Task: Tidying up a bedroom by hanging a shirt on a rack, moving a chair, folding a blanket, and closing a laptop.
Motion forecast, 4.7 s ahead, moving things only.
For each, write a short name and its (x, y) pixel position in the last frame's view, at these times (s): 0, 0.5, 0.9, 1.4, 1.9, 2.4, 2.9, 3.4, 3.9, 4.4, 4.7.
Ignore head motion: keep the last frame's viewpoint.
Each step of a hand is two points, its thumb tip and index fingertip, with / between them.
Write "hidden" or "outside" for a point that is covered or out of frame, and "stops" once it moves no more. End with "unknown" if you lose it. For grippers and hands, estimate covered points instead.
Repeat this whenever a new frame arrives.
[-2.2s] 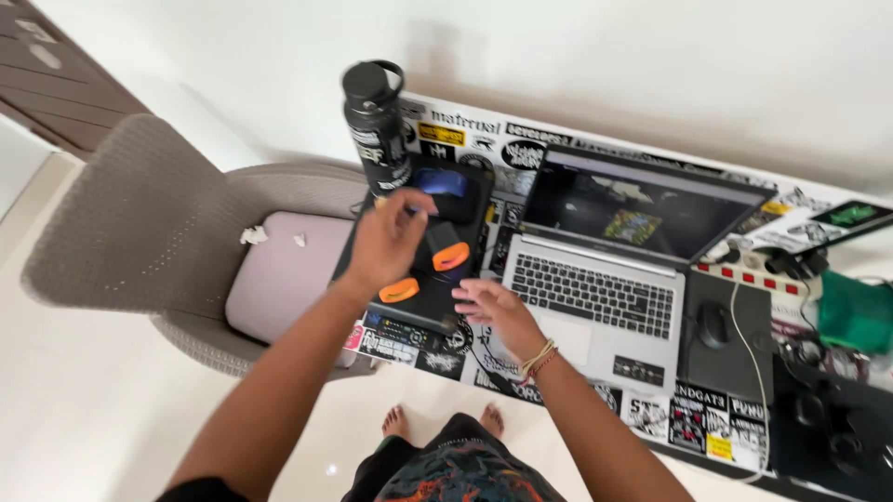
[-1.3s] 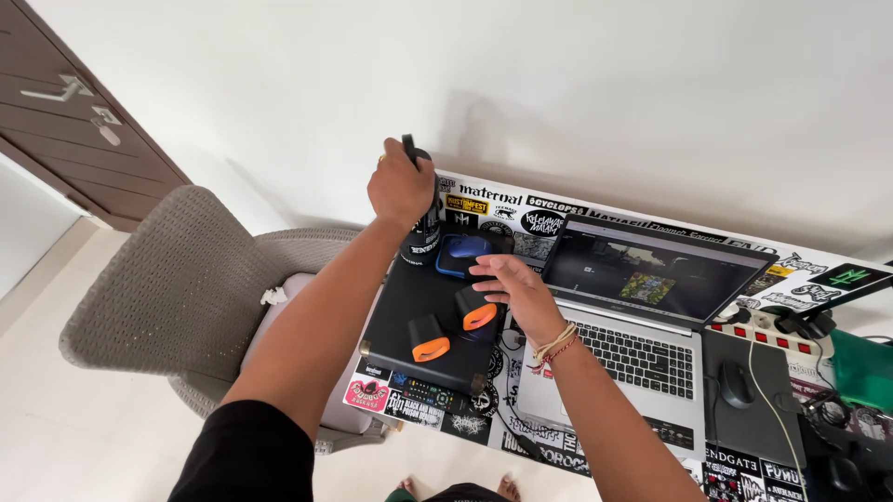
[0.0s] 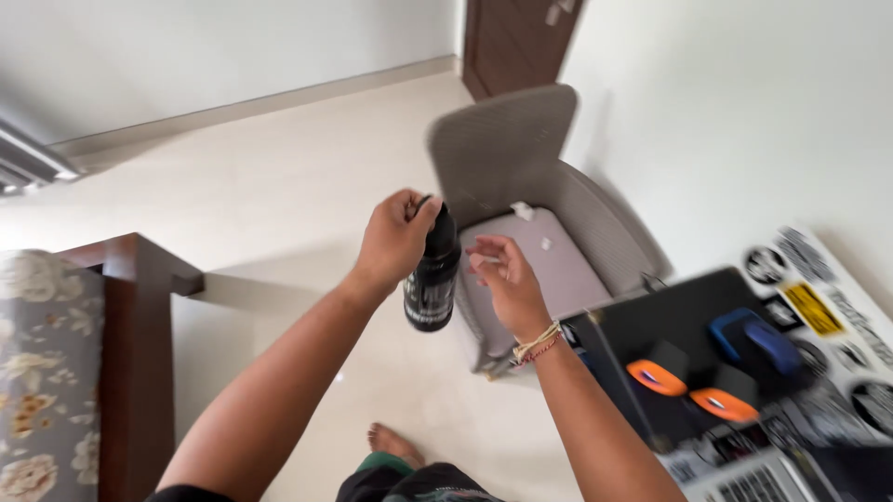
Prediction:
black water bottle: (433, 272) (223, 350) (109, 489) (38, 371) outside outside outside outside outside outside outside
left hand: (436, 199)/(427, 222) (206, 319)/(202, 335) (60, 416)/(62, 429) outside outside outside outside outside outside outside outside
right hand: (476, 259)/(477, 243) (283, 324)/(288, 306) (161, 369)/(161, 353) (43, 305)/(43, 289) outside outside outside outside outside outside outside

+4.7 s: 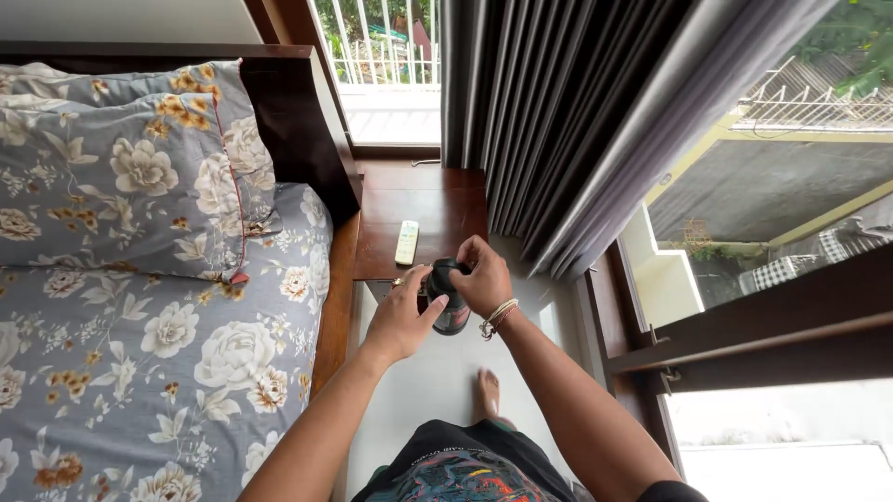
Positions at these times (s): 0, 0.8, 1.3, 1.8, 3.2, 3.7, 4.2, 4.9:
black water bottle: (448, 297) (414, 239) (415, 257) (285, 293) hidden hidden hidden hidden
left hand: (442, 300)/(427, 271) (377, 333)/(375, 308) (385, 341)/(382, 316) (163, 446)/(111, 412) outside outside unknown
right hand: (456, 269)/(465, 261) (427, 218)/(434, 219) (425, 239)/(449, 232) (133, 369)/(145, 312) outside outside unknown

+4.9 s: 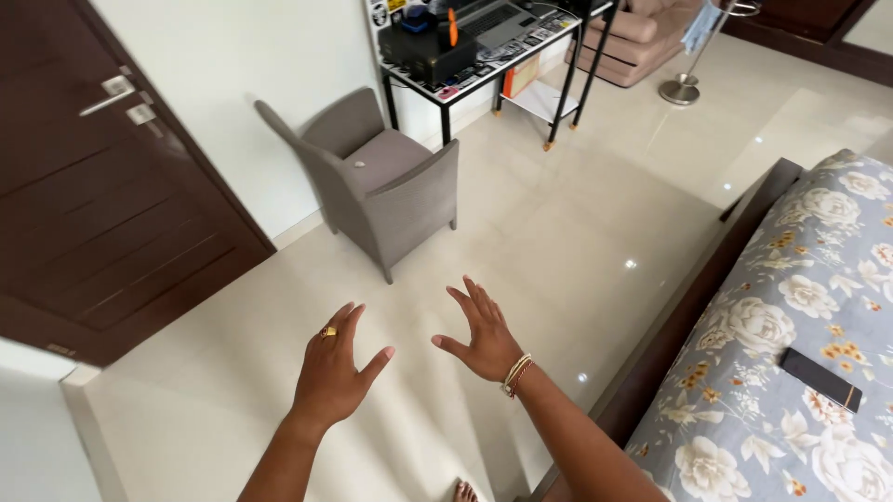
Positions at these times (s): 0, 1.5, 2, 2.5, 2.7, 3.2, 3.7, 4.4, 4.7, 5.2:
silver laptop: (491, 20) (491, 20) (491, 20) (491, 20) (479, 18) (487, 17) (490, 23) (495, 27) (497, 20) outside
left hand: (390, 350)/(358, 305) (509, 94)/(497, 73) (505, 40)/(495, 25) outside outside outside (499, 42)/(501, 30) (510, 67)/(509, 57) (513, 69)/(509, 56) (510, 59)/(495, 50)
right hand: (433, 341)/(450, 289) (528, 107)/(540, 83) (527, 51)/(536, 30) (513, 20)/(511, 5) (515, 17)/(509, 5) (514, 3)/outside outside (516, 9)/(515, 4) (514, 10)/(513, 5) (512, 27)/(509, 22)

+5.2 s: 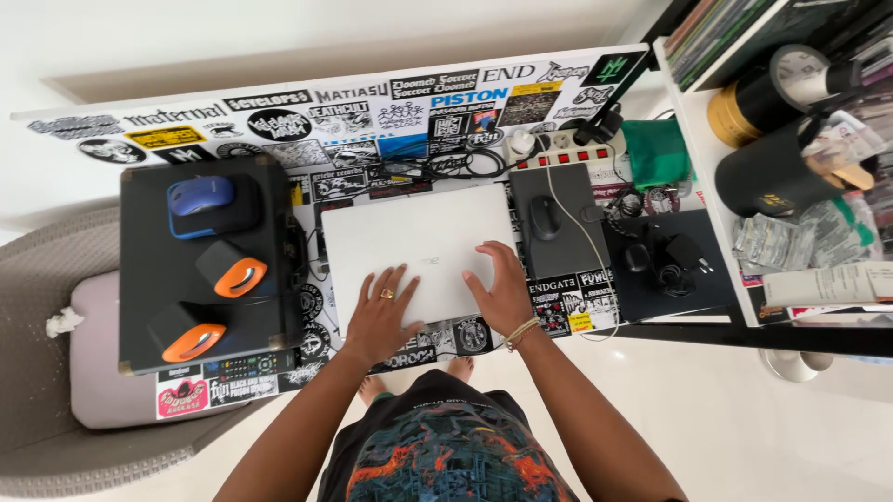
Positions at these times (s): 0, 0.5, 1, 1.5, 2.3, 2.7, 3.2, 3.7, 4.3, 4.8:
white charger with cable: (522, 142) (522, 142) (510, 143) (516, 137) (558, 173) (544, 181) (551, 182) stops
left hand: (422, 324)/(417, 276) (429, 277)/(420, 221) (436, 278)/(427, 220) (436, 278)/(428, 220) (437, 275)/(427, 218) (437, 277)/(427, 220) (437, 282)/(431, 230) (411, 295)/(396, 261) (352, 280)/(334, 267) (344, 263)/(339, 261)
right hand: (466, 275)/(479, 250) (495, 174)/(517, 146) (507, 156)/(520, 137) (512, 147)/(522, 135) (552, 186)/(564, 172) (535, 201)/(549, 182) (536, 212)/(555, 182) (516, 230)/(516, 225) (525, 226)/(523, 216) (507, 241)/(506, 228)

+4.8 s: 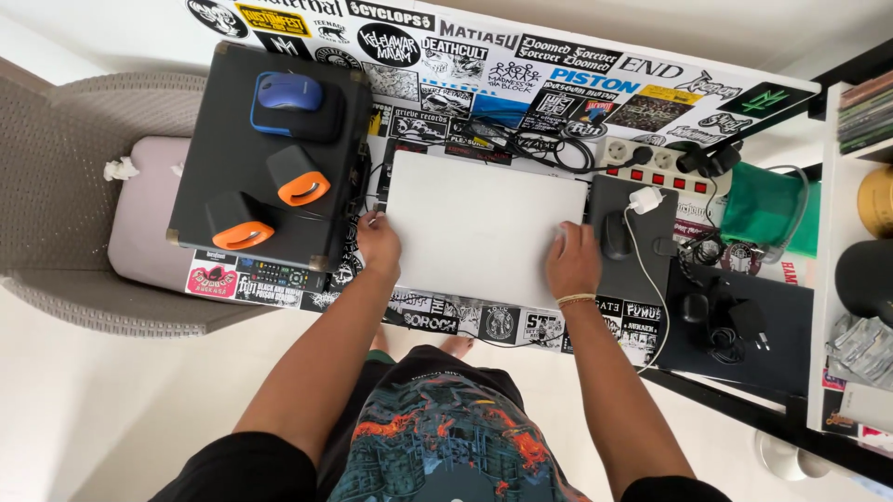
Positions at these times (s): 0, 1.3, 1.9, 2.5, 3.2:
left hand: (382, 213)/(376, 211) (388, 203)/(394, 207) (385, 200)/(386, 205) (380, 199)/(380, 206) (386, 166)/(392, 173)
right hand: (559, 238)/(562, 226) (540, 250)/(552, 235) (540, 250)/(551, 235) stops

